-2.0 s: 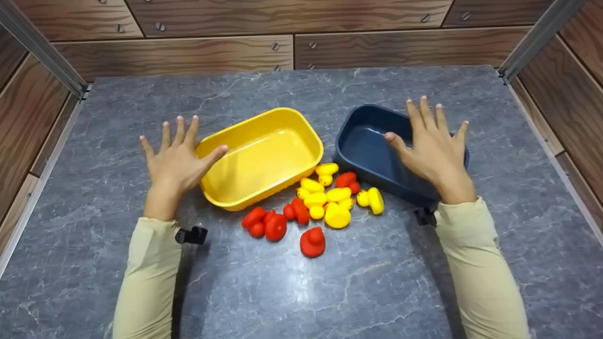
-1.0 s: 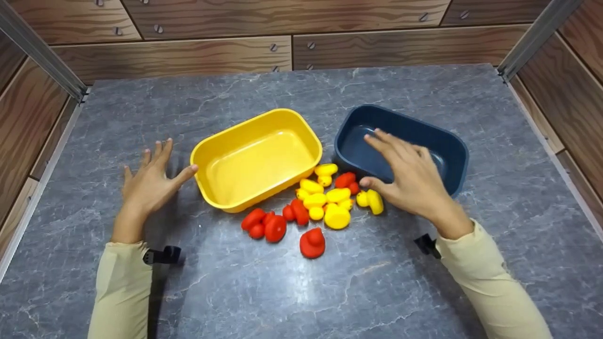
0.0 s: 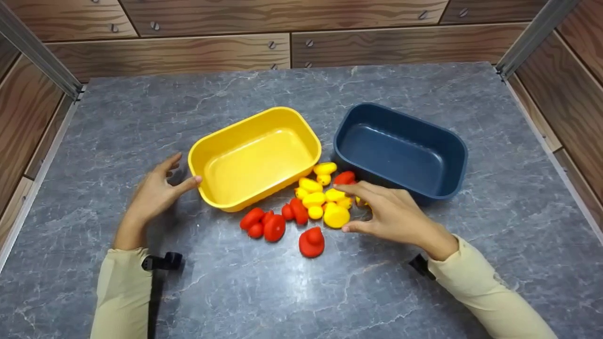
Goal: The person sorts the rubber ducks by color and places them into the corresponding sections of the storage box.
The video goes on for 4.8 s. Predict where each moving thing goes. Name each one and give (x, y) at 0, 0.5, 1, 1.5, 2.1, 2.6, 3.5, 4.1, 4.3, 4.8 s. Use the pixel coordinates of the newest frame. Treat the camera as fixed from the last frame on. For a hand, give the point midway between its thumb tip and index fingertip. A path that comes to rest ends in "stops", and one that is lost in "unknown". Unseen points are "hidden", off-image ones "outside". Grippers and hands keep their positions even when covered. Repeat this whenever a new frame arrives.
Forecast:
yellow rubber duck: (336, 216) (336, 216) (335, 217) (334, 219) (345, 209) (346, 195) (318, 153) (289, 147) (285, 147) (258, 167)
right hand: (346, 214) (345, 220) (346, 219) (346, 220) (359, 211) (359, 199) (333, 158) (306, 152) (301, 152) (298, 156)

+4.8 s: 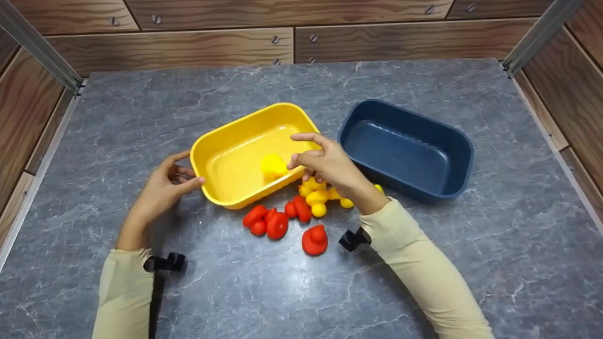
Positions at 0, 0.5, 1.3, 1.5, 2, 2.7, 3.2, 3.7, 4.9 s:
yellow rubber duck: (379, 189) (379, 189) (379, 189) (379, 189) (379, 189) (373, 196) (373, 199) (375, 195) (347, 158)
right hand: (301, 153) (323, 157) (362, 180) (371, 185) (381, 198) (383, 201) (385, 202) (387, 200) (360, 167)

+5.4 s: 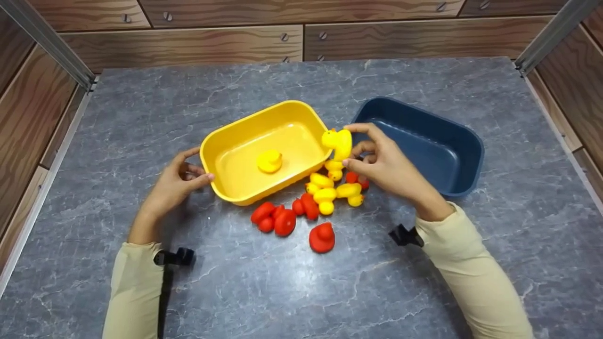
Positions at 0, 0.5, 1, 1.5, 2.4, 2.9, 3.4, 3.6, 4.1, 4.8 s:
yellow rubber duck: (339, 143) (325, 139) (321, 136) (311, 147) stops
right hand: (351, 152) (337, 148) (333, 145) (337, 140) (352, 162) (365, 180) (364, 197) (363, 200) (360, 201) (357, 199)

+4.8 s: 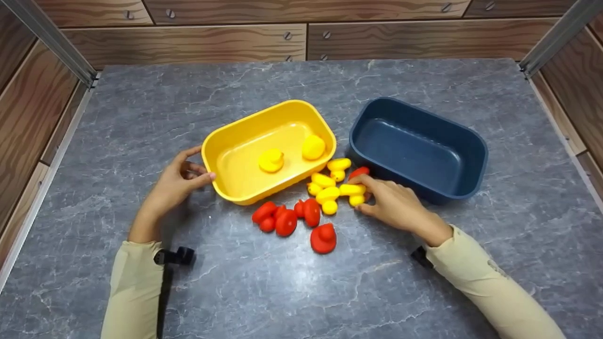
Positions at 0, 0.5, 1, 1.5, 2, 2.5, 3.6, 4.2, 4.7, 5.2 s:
yellow rubber duck: (354, 193) (364, 195) (364, 184) (341, 166) (319, 155) (304, 143) (287, 166) stops
right hand: (359, 200) (369, 201) (369, 191) (349, 174) (327, 163) (312, 151) (308, 147) (325, 161) (341, 179) (347, 196)

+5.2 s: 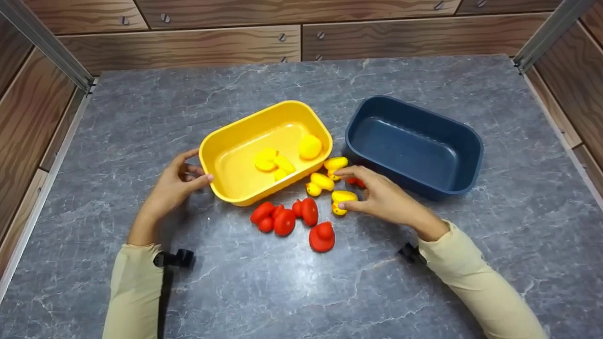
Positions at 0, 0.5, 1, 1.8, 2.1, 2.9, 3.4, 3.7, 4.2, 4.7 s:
yellow rubber duck: (343, 201) (343, 201) (343, 201) (349, 200) (356, 192) (340, 159) (326, 133) (316, 129) (303, 134) (298, 134)
right hand: (345, 195) (343, 206) (344, 207) (355, 203) (362, 195) (348, 164) (335, 138) (326, 135) (315, 138) (310, 137)

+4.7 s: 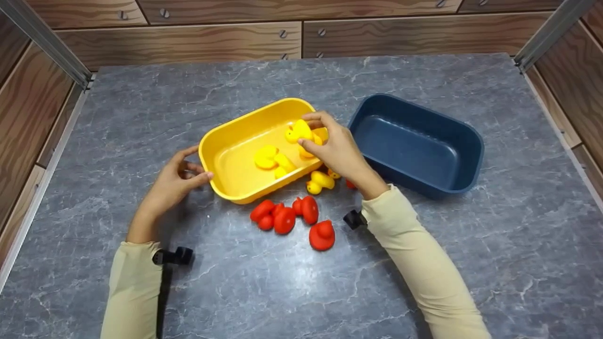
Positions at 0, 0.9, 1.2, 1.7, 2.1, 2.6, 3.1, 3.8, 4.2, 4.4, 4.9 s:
yellow rubber duck: (299, 132) (309, 155) stops
yellow rubber duck: (320, 182) (320, 182) (320, 182) (320, 182) (320, 182) (320, 182) (321, 182) (320, 187) (326, 184) (331, 180) (334, 175)
right hand: (310, 135) (319, 144) (328, 151) (336, 174) (334, 183) (328, 188) (327, 186) (329, 190) (337, 188) (341, 185) (344, 179)

